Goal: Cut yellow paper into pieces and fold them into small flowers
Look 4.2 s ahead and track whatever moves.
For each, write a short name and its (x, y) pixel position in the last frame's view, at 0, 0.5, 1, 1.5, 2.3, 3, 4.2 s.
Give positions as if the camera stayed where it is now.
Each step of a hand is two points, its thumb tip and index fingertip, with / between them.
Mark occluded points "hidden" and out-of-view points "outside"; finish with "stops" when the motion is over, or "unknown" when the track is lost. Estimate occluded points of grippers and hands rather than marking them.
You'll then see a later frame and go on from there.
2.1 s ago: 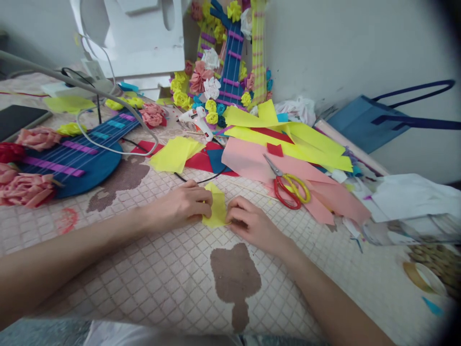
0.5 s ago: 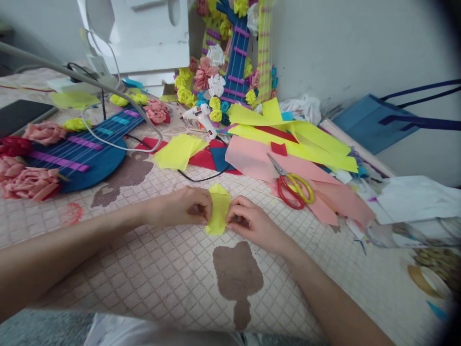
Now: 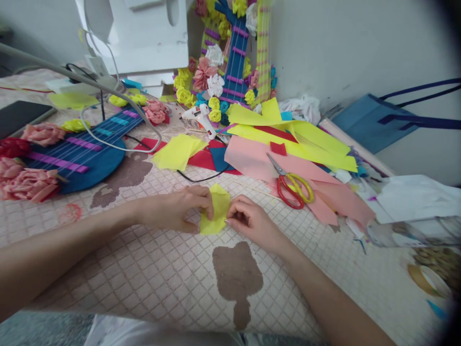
left hand: (198, 226)/(211, 223) (206, 228)/(214, 214) (211, 212)/(207, 215) (215, 219)/(211, 220) (212, 215)/(208, 216) stops
right hand: (229, 221)/(229, 222) (233, 207)/(237, 209) (228, 216)/(231, 218) (228, 218)/(230, 219) stops

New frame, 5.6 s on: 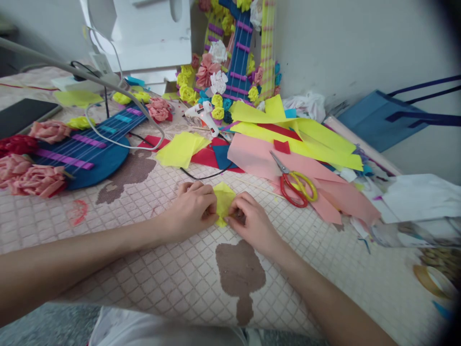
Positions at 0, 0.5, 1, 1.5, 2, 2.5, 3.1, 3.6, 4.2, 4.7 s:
left hand: (213, 214)/(210, 215) (215, 214)/(216, 216) (216, 225)/(216, 216) (215, 217)/(217, 212) (213, 220)/(211, 220) (211, 215)/(210, 217) stops
right hand: (229, 218)/(231, 217) (229, 219)/(227, 220) (227, 230)/(227, 221) (227, 220)/(226, 216) (231, 224)/(232, 225) (233, 220)/(233, 223) (229, 218)/(231, 220) stops

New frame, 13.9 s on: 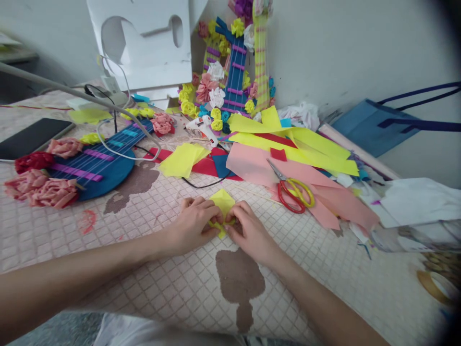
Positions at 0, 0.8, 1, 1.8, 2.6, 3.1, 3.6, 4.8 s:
left hand: (215, 229)/(219, 225) (218, 231)/(221, 226) (218, 228)/(221, 225) (216, 232)/(222, 224) (211, 198)/(209, 195) (210, 199)/(212, 199) (216, 198)/(222, 198) (212, 200)/(221, 203)
right hand: (230, 227)/(228, 225) (230, 224)/(227, 224) (230, 226)/(227, 224) (240, 220)/(234, 219) (242, 207)/(239, 206) (239, 200)/(236, 194) (240, 199)/(235, 196) (240, 201)/(231, 196)

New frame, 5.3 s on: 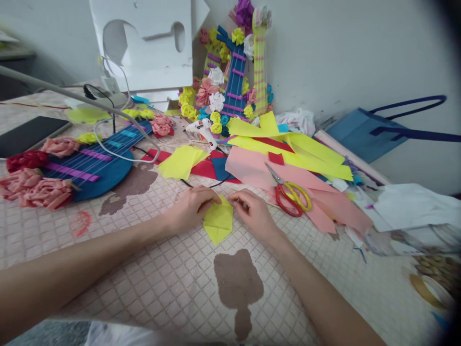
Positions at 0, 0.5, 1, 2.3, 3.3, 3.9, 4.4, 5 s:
left hand: (209, 202)/(221, 205) (208, 203)/(220, 205) (207, 203)/(220, 205) (205, 202)/(213, 202) (205, 225)/(205, 231) (200, 222)/(206, 225) (200, 224)/(202, 227) (200, 221)/(200, 226)
right hand: (238, 205)/(226, 201) (235, 206)/(225, 204) (234, 209)/(226, 209) (235, 215)/(227, 215) (237, 223)/(230, 223) (234, 229)/(230, 226) (234, 227)/(234, 230) (234, 225)/(235, 228)

